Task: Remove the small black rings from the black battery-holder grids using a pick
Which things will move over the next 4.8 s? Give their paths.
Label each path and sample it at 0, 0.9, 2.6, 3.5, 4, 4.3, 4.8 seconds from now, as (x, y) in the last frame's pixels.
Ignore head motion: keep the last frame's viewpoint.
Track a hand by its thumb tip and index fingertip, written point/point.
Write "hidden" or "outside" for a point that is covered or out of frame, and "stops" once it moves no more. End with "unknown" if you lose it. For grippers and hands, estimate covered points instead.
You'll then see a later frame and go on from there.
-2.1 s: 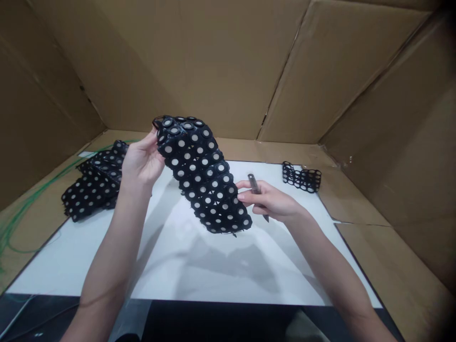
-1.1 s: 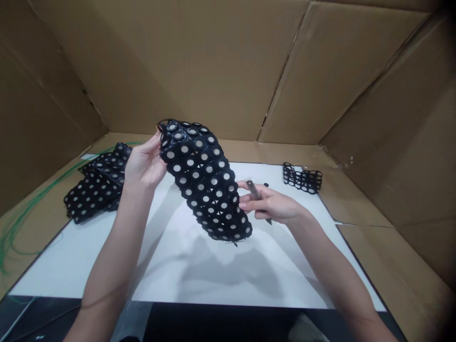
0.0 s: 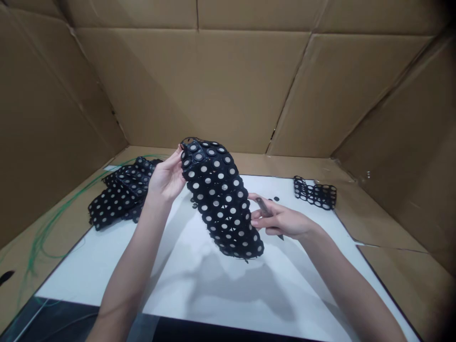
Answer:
black battery-holder grid with silver dots: (220, 199) (219, 193) (216, 184) (225, 188) (224, 184) (225, 184) (228, 192)
metal pick tool: (268, 216) (264, 212) (302, 176) (264, 179) (261, 185) (264, 183) (273, 176)
left hand: (181, 155)/(185, 143) (183, 157)/(183, 142) (195, 161)/(197, 152) (197, 154)/(207, 155) (218, 168)/(208, 147) (218, 169)/(209, 149) (224, 173)/(217, 150)
right hand: (253, 225)/(241, 199) (251, 225)/(244, 211) (257, 167)/(256, 153) (237, 181)/(233, 172) (235, 184)/(234, 183) (244, 171)/(255, 188) (248, 169)/(244, 172)

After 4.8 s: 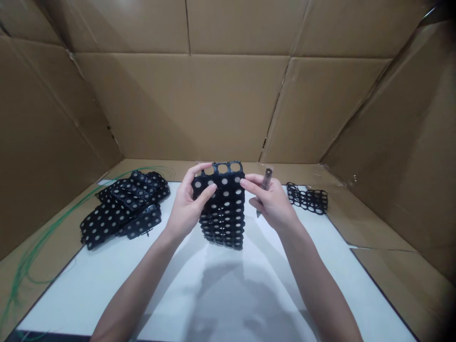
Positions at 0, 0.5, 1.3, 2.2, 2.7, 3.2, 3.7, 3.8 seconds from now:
black battery-holder grid with silver dots: (222, 204) (226, 206) (223, 226) (216, 215) (212, 210) (212, 215) stops
metal pick tool: (264, 187) (265, 189) (230, 214) (263, 188) (247, 189) (221, 207) (221, 215) (220, 215)
left hand: (218, 186)/(211, 164) (205, 179)/(205, 183) (223, 192)/(220, 200) unknown
right hand: (241, 181)/(238, 184) (242, 180)/(242, 184) (226, 200)/(220, 197) (243, 183)/(248, 186) (233, 185)/(229, 181) (220, 197)/(215, 189) (223, 204)/(214, 201) (223, 203)/(215, 202)

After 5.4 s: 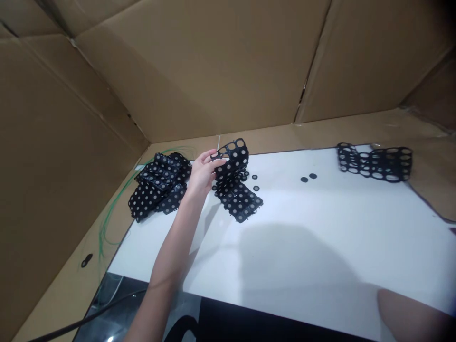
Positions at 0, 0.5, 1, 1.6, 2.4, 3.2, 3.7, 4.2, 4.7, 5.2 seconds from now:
black battery-holder grid with silver dots: (233, 181) (235, 182) (239, 182) (237, 188) (238, 190) (238, 194) (238, 194) (236, 186) (224, 202) (212, 212)
metal pick tool: hidden hidden hidden (243, 186) (262, 168) (262, 178) (259, 184) (268, 170) (246, 180) (267, 211)
small black ring: hidden hidden hidden hidden hidden hidden (242, 173) (251, 160) hidden hidden
left hand: (228, 161)/(218, 150) (230, 162)/(220, 151) (235, 164)/(225, 151) (236, 165)/(228, 155) (232, 158)/(220, 151) (237, 166)/(233, 147) (240, 169)/(235, 152) (235, 163)/(226, 147) (216, 167)/(211, 150) (196, 182)/(188, 168)

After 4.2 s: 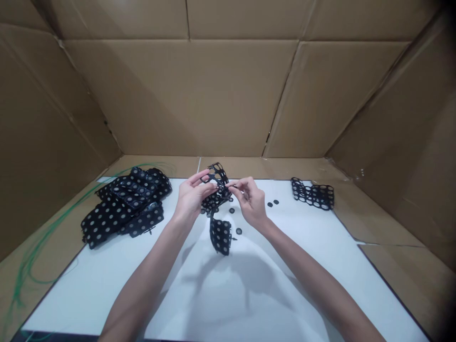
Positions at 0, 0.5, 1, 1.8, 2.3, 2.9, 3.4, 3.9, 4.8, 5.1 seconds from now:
black battery-holder grid with silver dots: (217, 207) (205, 223) (190, 233) (203, 226) (218, 228) (213, 237) (213, 232) (210, 231) (210, 238) (212, 234)
metal pick tool: (245, 195) (224, 202) (241, 233) (238, 224) (235, 217) (224, 236) (236, 216) (231, 222) (220, 234) (229, 221)
small black ring: hidden hidden hidden hidden hidden (219, 217) (226, 208) (228, 196) hidden hidden
small black ring: hidden hidden hidden hidden hidden hidden hidden hidden (212, 214) (221, 210)
left hand: (217, 186)/(210, 171) (201, 188)/(196, 172) (178, 201)/(171, 186) (195, 215)/(197, 197) (223, 205)/(225, 198) (218, 216)/(217, 211) (209, 206)/(206, 202) (207, 207)/(210, 201) (213, 217)/(213, 208) (208, 213)/(207, 203)
right hand: (232, 187)/(238, 190) (219, 200)/(220, 201) (239, 233)/(234, 231) (219, 195)/(212, 193) (230, 215)/(225, 210) (225, 222)/(220, 223) (232, 210)/(231, 210) (225, 196)/(223, 196) (215, 222)/(213, 221) (220, 214)/(219, 213)

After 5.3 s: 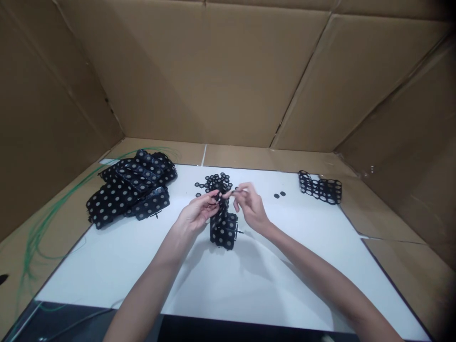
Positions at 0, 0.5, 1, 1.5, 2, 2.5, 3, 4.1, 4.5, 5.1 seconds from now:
black battery-holder grid with silver dots: (222, 221) (219, 219) (220, 221) (219, 223) (218, 219) (218, 218) (219, 222) (211, 222) (219, 217) (218, 221)
metal pick tool: (237, 210) (230, 211) (223, 212) (223, 219) (250, 191) (240, 198) (231, 212) (242, 197) (246, 191) (234, 209)
small black ring: hidden hidden hidden (218, 205) (240, 182) hidden hidden hidden hidden hidden
left hand: (215, 200)/(216, 191) (216, 198)/(210, 188) (218, 198)/(211, 189) (216, 199)/(211, 190) (210, 193)/(206, 185) (211, 196)/(208, 185) (215, 201)/(214, 188) (208, 194)/(206, 182) (212, 190)/(202, 170) (219, 195)/(219, 195)
right hand: (238, 191)/(240, 193) (230, 187)/(229, 189) (224, 205)/(216, 200) (224, 208)/(221, 208) (238, 185)/(239, 187) (228, 193)/(222, 191) (220, 206)/(217, 201) (233, 189)/(232, 193) (227, 191)/(237, 198) (221, 205)/(219, 200)

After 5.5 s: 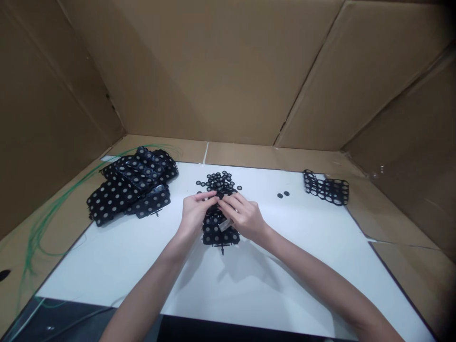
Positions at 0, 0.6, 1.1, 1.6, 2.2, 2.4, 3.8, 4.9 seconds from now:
black battery-holder grid with silver dots: (217, 223) (208, 223) (208, 215) (210, 219) (208, 219) (211, 220) (213, 214) (210, 206)
metal pick tool: (227, 223) (232, 207) (243, 191) (234, 211) (231, 214) (229, 216) (226, 212) (251, 181)
small black ring: hidden (218, 198) (237, 187) hidden hidden hidden hidden hidden
left hand: (221, 198)/(218, 192) (214, 192)/(210, 187) (204, 190)/(213, 185) (218, 202)/(221, 187) (217, 201)/(217, 191) (219, 200)/(217, 189) (218, 193)/(213, 186) (205, 187)/(205, 182)
right hand: (224, 208)/(218, 203) (230, 203)/(224, 201) (238, 187)/(235, 188) (223, 207)/(217, 200) (222, 208)/(217, 201) (224, 206)/(220, 203) (221, 205)/(216, 199) (236, 185)/(239, 187)

